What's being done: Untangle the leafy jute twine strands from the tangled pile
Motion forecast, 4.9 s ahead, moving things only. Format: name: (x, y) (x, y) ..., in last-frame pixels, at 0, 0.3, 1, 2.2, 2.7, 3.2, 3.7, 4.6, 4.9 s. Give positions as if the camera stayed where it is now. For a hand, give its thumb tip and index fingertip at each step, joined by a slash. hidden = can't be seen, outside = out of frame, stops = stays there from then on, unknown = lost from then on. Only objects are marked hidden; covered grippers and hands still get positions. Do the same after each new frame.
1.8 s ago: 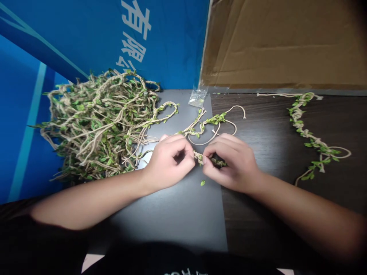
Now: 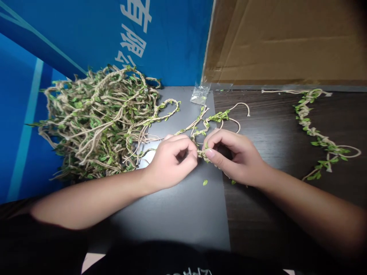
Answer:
left hand: (197, 153)/(194, 161) (197, 153)/(194, 160) (196, 153)/(194, 161) (206, 158)/(198, 161) (204, 154)/(197, 155) (201, 149)/(196, 156) (200, 148)/(196, 154) (199, 152)/(200, 155) (199, 152)/(199, 156)
right hand: (207, 154)/(210, 155) (204, 154)/(203, 151) (207, 149)/(211, 155) (208, 147)/(212, 150) (207, 152)/(207, 152) (208, 154)/(207, 154) (212, 152)/(211, 153) (207, 175)/(210, 176) (207, 173)/(211, 174)

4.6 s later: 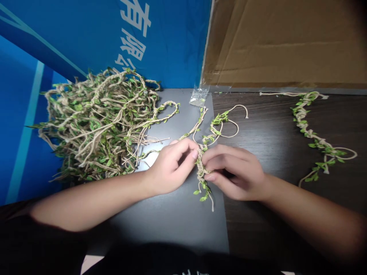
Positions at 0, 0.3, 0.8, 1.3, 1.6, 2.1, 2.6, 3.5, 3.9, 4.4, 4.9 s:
left hand: (198, 154)/(199, 157) (198, 154)/(198, 158) (198, 157)/(199, 156) (196, 157)/(201, 154) (195, 157)/(201, 155) (196, 158)/(201, 156) (196, 159)/(201, 157) (201, 161)/(200, 160) stops
right hand: (206, 177)/(209, 178) (205, 176)/(209, 176) (205, 174)/(206, 174) (203, 171)/(204, 170) (202, 169)/(203, 169) (202, 171)/(201, 169) (201, 170)/(201, 169) (202, 169)/(205, 174) (202, 169)/(206, 173) (203, 164)/(203, 168) (202, 162)/(201, 160)

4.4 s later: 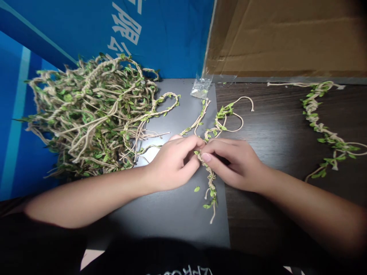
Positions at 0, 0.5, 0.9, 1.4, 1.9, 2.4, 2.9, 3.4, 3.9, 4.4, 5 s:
knotted leafy jute twine strand: (201, 154) (201, 155) (202, 154) (206, 153) (207, 149) (207, 149) (207, 149) (203, 148) (206, 148) (210, 151) (210, 154)
left hand: (200, 156)/(202, 154) (201, 155)/(200, 157) (201, 155)/(199, 158) (204, 154)/(203, 153) (203, 153)/(204, 148) (200, 152)/(203, 145) (203, 154)/(210, 147) (200, 148)/(205, 143) (197, 147)/(193, 139) (207, 161)/(203, 158) (207, 163)/(207, 158)
right hand: (205, 160)/(205, 165) (204, 157)/(202, 156) (204, 159)/(202, 150) (207, 153)/(205, 150) (203, 154)/(204, 144) (203, 157)/(203, 143) (207, 171)/(203, 166) (206, 167)/(196, 161) (209, 159)/(205, 154) (213, 154)/(210, 154) (210, 156)/(213, 158)

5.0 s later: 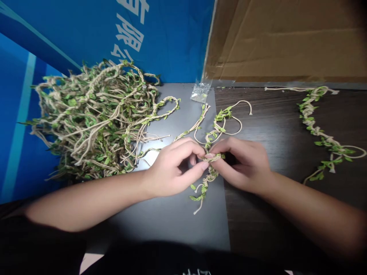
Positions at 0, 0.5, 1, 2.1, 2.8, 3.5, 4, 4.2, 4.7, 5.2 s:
knotted leafy jute twine strand: (210, 157) (208, 150) (207, 148) (203, 144) (202, 146) (197, 149) (205, 146) (206, 146) (202, 149) (198, 147)
left hand: (207, 166)/(207, 161) (202, 160)/(202, 154) (202, 158)/(201, 153) (200, 151)/(200, 145) (197, 147)/(199, 143) (194, 145)/(200, 142) (204, 153)/(204, 145) (205, 152)/(202, 147) (198, 145)/(200, 140) (194, 142)/(197, 138)
right hand: (209, 159)/(212, 161) (210, 153)/(211, 155) (208, 149)/(211, 155) (209, 154)/(205, 151) (208, 152)/(209, 152) (210, 170)/(201, 174) (212, 150)/(204, 144) (212, 150)/(208, 150) (204, 159)/(203, 154) (204, 170)/(201, 173)

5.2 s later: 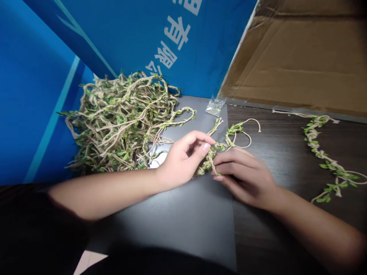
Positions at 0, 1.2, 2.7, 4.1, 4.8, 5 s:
knotted leafy jute twine strand: (214, 153) (219, 150) (233, 165) (234, 165) (232, 165) (230, 165)
left hand: (212, 148)/(214, 145) (193, 144)/(202, 144) (208, 173)/(219, 168) (220, 177)/(222, 171) (217, 174)/(219, 171) (216, 174)/(215, 173)
right hand: (218, 176)/(216, 178) (233, 170)/(243, 178) (238, 196)/(235, 170) (226, 179)/(225, 183) (225, 176)/(222, 183) (225, 179)/(222, 177)

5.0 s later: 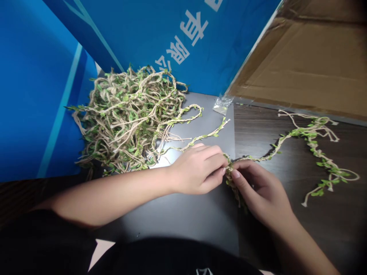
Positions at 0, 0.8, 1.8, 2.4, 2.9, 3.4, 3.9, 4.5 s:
knotted leafy jute twine strand: (239, 161) (236, 161) (239, 158) (239, 158) (237, 162) (235, 158) (234, 154) (252, 157)
left hand: (225, 170)/(224, 169) (221, 172)/(218, 172) (219, 168)/(217, 169) (216, 164)/(216, 166) (216, 163)/(215, 166) (216, 164)/(214, 168) (226, 165)/(218, 162) (219, 163)/(226, 161)
right hand: (233, 174)/(230, 172) (230, 179)/(233, 182) (231, 176)/(229, 168) (234, 174)/(229, 169) (236, 174)/(233, 173) (228, 184)/(231, 179) (226, 184)/(221, 173) (269, 165)/(262, 164)

